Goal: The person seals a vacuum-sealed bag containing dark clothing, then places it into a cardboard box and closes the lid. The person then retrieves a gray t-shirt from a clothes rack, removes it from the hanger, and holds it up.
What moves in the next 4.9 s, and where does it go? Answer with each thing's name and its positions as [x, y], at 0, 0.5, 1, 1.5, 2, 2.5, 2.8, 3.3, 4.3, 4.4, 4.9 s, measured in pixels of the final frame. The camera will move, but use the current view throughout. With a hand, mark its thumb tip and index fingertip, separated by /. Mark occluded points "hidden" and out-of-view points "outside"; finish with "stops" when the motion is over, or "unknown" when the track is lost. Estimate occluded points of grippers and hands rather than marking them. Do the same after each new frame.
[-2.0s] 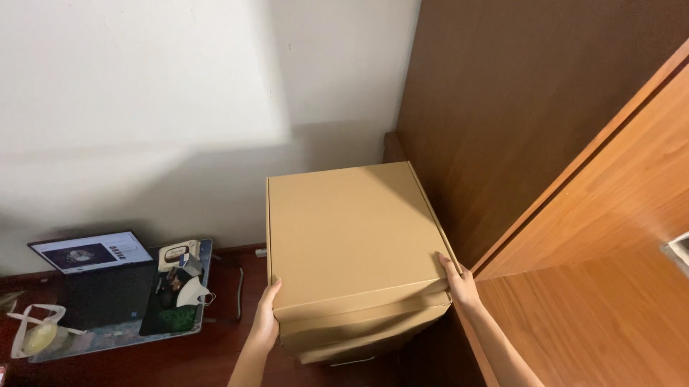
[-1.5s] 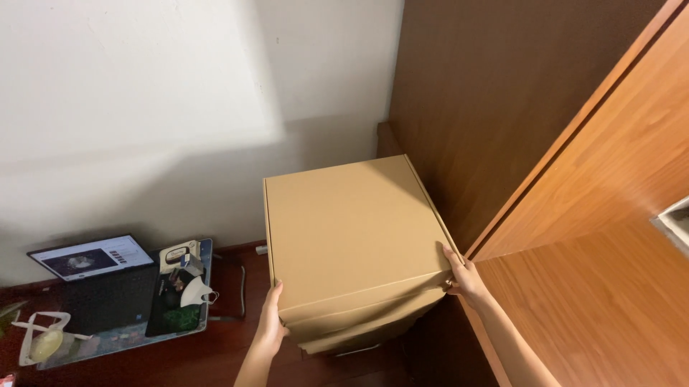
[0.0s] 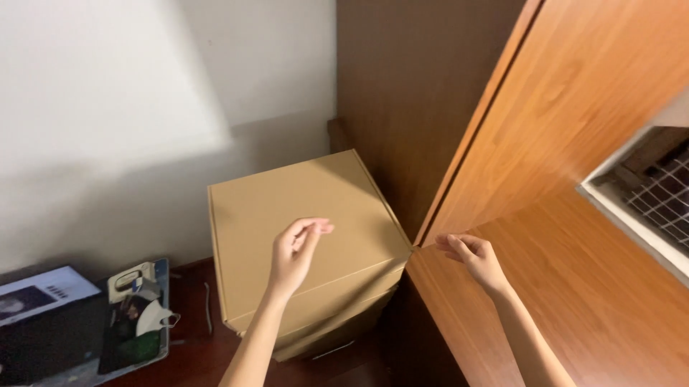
left hand: [318, 227]/[326, 221] [486, 233]/[489, 238] [509, 255]/[518, 273] outside outside unknown
right hand: [449, 237]/[440, 237] [573, 298]/[569, 300] outside outside unknown

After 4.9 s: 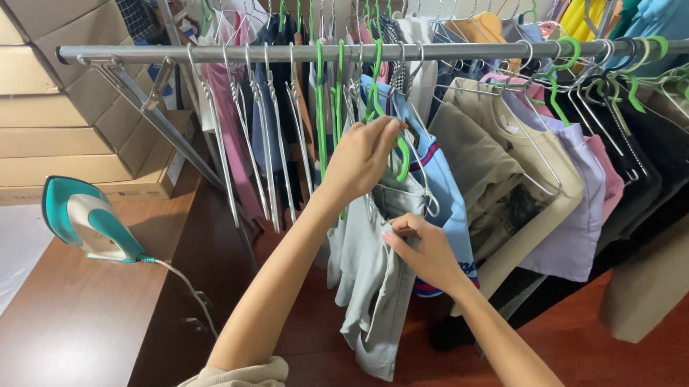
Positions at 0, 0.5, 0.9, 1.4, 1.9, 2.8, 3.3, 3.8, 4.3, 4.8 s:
gray t-shirt: [371, 269] [373, 270] [371, 254] [365, 259] [375, 283] [374, 287] [287, 301] [173, 386] outside outside
green plastic hanger: [390, 127] [394, 120] [388, 102] [395, 74] [394, 132] [394, 146] [394, 146] [394, 146] hidden hidden
left hand: [399, 123]/[407, 128] [373, 96]/[401, 82] [365, 85]/[397, 61] [368, 58]/[395, 20] [395, 116]/[414, 116] [416, 245]/[381, 230] [240, 252]/[234, 254] outside outside outside
right hand: [384, 234]/[393, 236] [390, 199]/[393, 206] [397, 198]/[398, 209] [379, 204]/[380, 209] [400, 207]/[398, 214] [419, 232]/[404, 212] [304, 329]/[285, 244] [188, 317]/[199, 329] [84, 364]/[84, 361] outside

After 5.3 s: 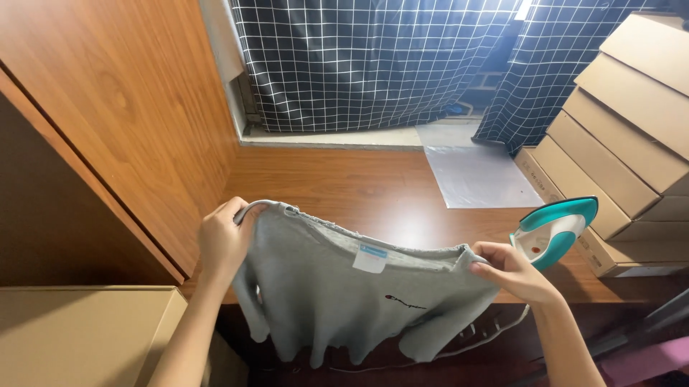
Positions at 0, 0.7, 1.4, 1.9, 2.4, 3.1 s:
gray t-shirt: [350, 296] [361, 303] [360, 301] [349, 288] [341, 277] [352, 232]
left hand: [264, 205]/[249, 221] [258, 222]/[255, 235] [256, 242]/[231, 261] [213, 212]/[216, 218] [213, 221]/[211, 224] [256, 171]/[253, 175]
right hand: [467, 265]/[469, 271] [481, 247]/[489, 268] [488, 241]/[501, 274] [497, 253]/[501, 268] [490, 238]/[492, 238] [460, 171]/[465, 170]

